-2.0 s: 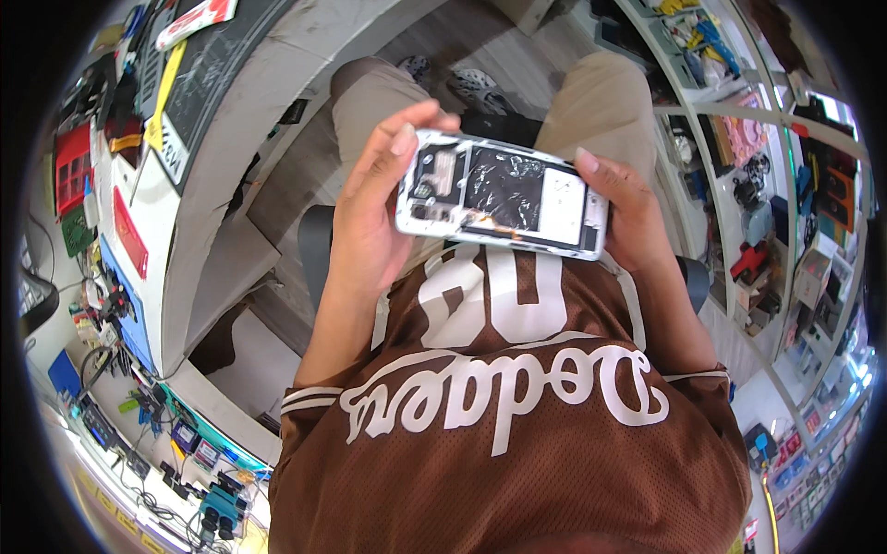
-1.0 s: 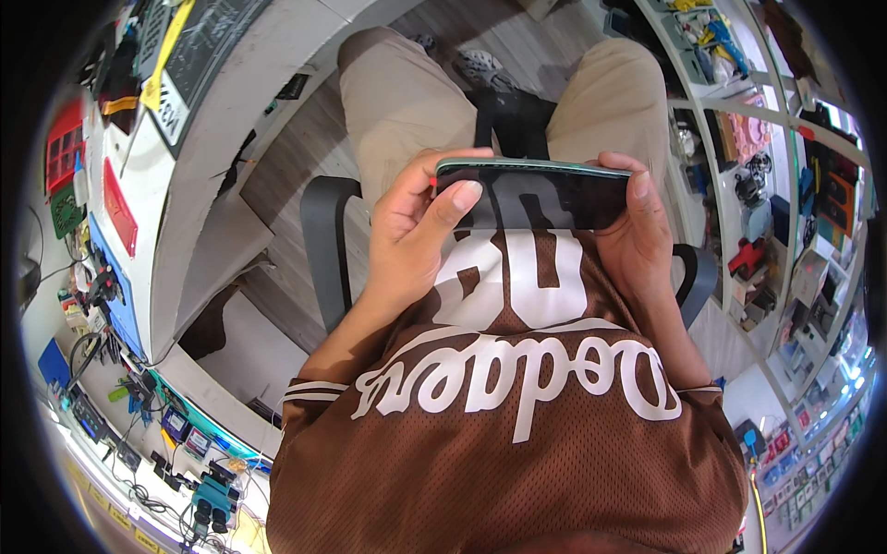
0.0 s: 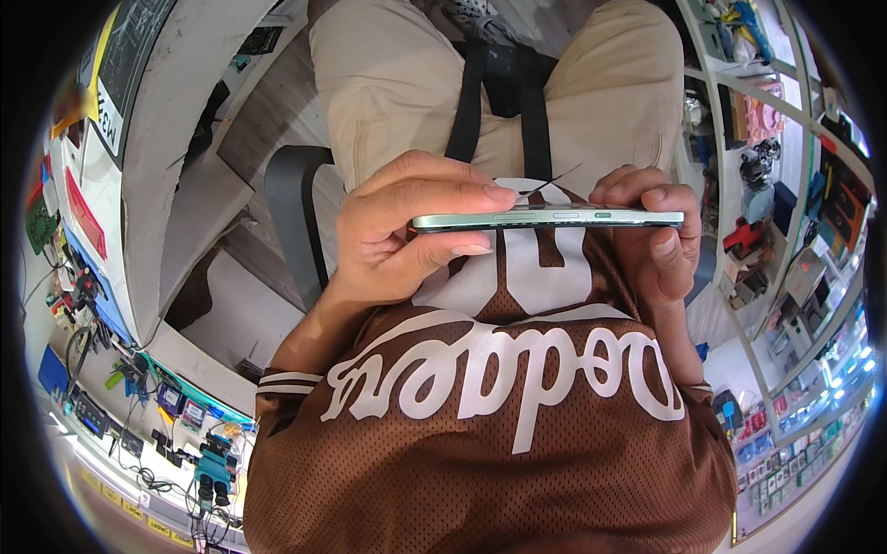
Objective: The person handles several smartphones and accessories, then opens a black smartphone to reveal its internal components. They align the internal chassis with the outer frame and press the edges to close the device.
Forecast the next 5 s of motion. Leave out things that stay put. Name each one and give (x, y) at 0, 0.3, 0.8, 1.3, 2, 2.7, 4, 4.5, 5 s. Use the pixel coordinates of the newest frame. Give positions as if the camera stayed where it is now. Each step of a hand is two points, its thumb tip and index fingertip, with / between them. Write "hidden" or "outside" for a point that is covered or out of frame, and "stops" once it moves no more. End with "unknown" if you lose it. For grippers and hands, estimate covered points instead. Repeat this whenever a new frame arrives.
smartphone with pale green frame: (549, 219) (550, 210) (542, 188) (547, 190) (536, 212) (537, 204) stops
left hand: (482, 252)/(491, 202) (483, 240)/(494, 192) (494, 215)/(502, 174) (490, 208)/(495, 177) (502, 234)/(514, 192) (502, 222)/(521, 183) (510, 214)/(522, 177) (521, 209)/(535, 178) (529, 217)/(528, 185)
right hand: (662, 246)/(643, 196) (663, 230)/(650, 189) (651, 198)/(639, 155) (646, 201)/(648, 170) (582, 238)/(590, 195) (659, 218)/(640, 196) (619, 192)/(608, 183) (606, 191)/(591, 182) (600, 201)/(600, 194)

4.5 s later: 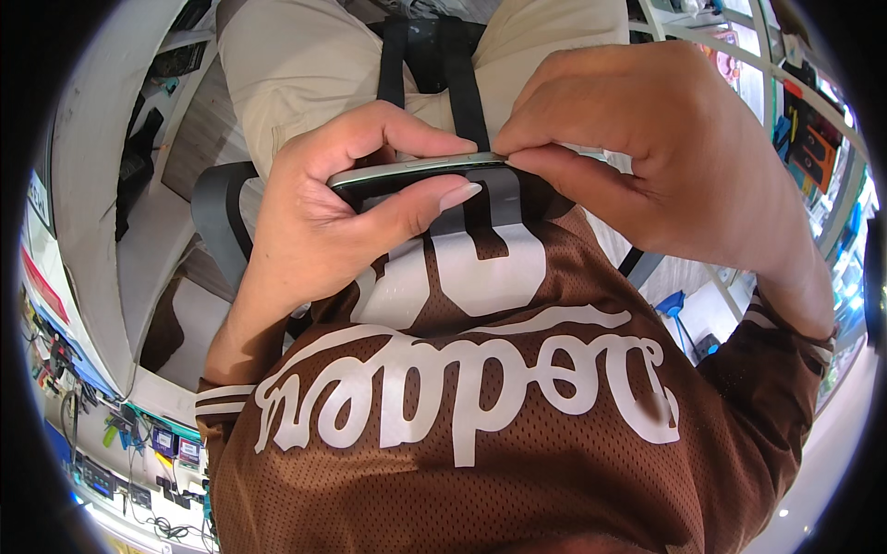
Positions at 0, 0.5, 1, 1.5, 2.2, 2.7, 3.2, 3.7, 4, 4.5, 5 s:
smartphone with pale green frame: (460, 180) (460, 182) (455, 193) (458, 191) (467, 203) (464, 200) (466, 209) (461, 217) (468, 216) (472, 228) (471, 219)
left hand: (450, 194)/(459, 157) (459, 202)/(453, 166) (455, 219)/(456, 178) (446, 219)/(454, 181) (463, 237)/(458, 194) (446, 229)/(452, 191) (450, 238)/(456, 200) (445, 248)/(440, 208) (440, 247)/(431, 208) (439, 255)/(431, 221) (436, 247)/(424, 210)
right hand: (544, 160)/(524, 152) (540, 172)/(536, 164) (568, 155)/(548, 139) (552, 181)/(539, 170) (555, 185)/(543, 167) (545, 194)/(522, 175) (547, 179)/(535, 170) (571, 153)/(570, 149) (626, 125)/(612, 134) (687, 123)/(692, 145) (648, 124)/(659, 129)

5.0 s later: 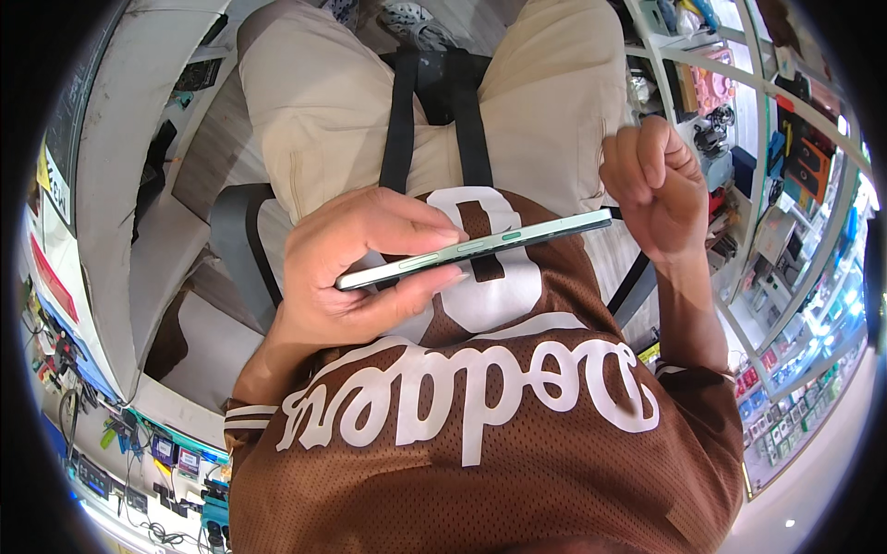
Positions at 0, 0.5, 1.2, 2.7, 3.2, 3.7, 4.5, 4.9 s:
smartphone with pale green frame: (475, 248) (398, 139) (388, 30) outside outside (624, 98) (625, 62) (654, 92)
left hand: (444, 273)/(435, 240) (329, 161)/(319, 146) (308, 22)/(315, 14) outside outside (480, 162)/(455, 73) (566, 104)/(585, 9) (602, 113)/(664, 39)
right hand: (638, 157)/(648, 162) outside outside outside outside (775, 167)/(797, 90) (689, 128)/(695, 50) (678, 143)/(716, 87)

